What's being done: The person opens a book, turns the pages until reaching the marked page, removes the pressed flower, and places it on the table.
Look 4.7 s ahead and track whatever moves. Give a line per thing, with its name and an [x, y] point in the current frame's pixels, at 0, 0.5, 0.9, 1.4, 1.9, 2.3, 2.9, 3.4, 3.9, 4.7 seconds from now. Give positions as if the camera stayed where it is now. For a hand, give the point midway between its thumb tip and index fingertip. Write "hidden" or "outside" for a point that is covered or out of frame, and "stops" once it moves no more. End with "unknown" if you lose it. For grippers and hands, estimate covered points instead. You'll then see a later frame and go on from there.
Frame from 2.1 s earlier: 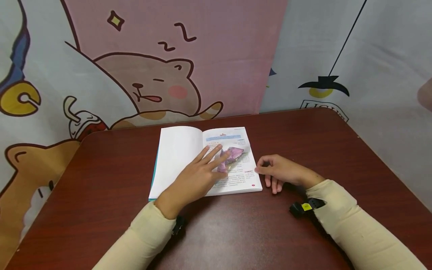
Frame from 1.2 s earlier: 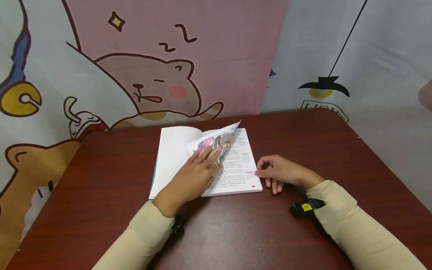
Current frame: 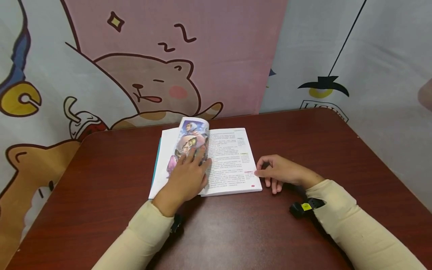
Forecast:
left hand: [214, 168] [214, 170] [223, 176] [228, 183] [227, 182] [227, 181] [226, 180] [228, 171] [230, 168] [222, 174]

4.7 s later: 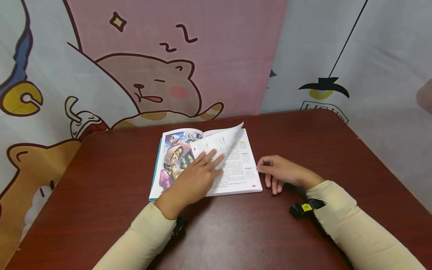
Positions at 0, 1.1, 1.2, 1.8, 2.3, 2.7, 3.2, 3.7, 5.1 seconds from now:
left hand: [223, 174] [220, 173] [220, 173] [217, 170] [211, 168] [211, 168] [223, 176] [228, 184] [227, 182]

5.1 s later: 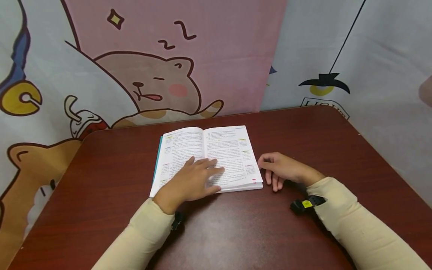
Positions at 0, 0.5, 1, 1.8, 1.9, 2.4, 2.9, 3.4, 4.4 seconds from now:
left hand: [227, 180] [225, 179] [228, 173] [230, 166] [230, 167] [225, 173] [222, 172] [220, 170] [213, 166]

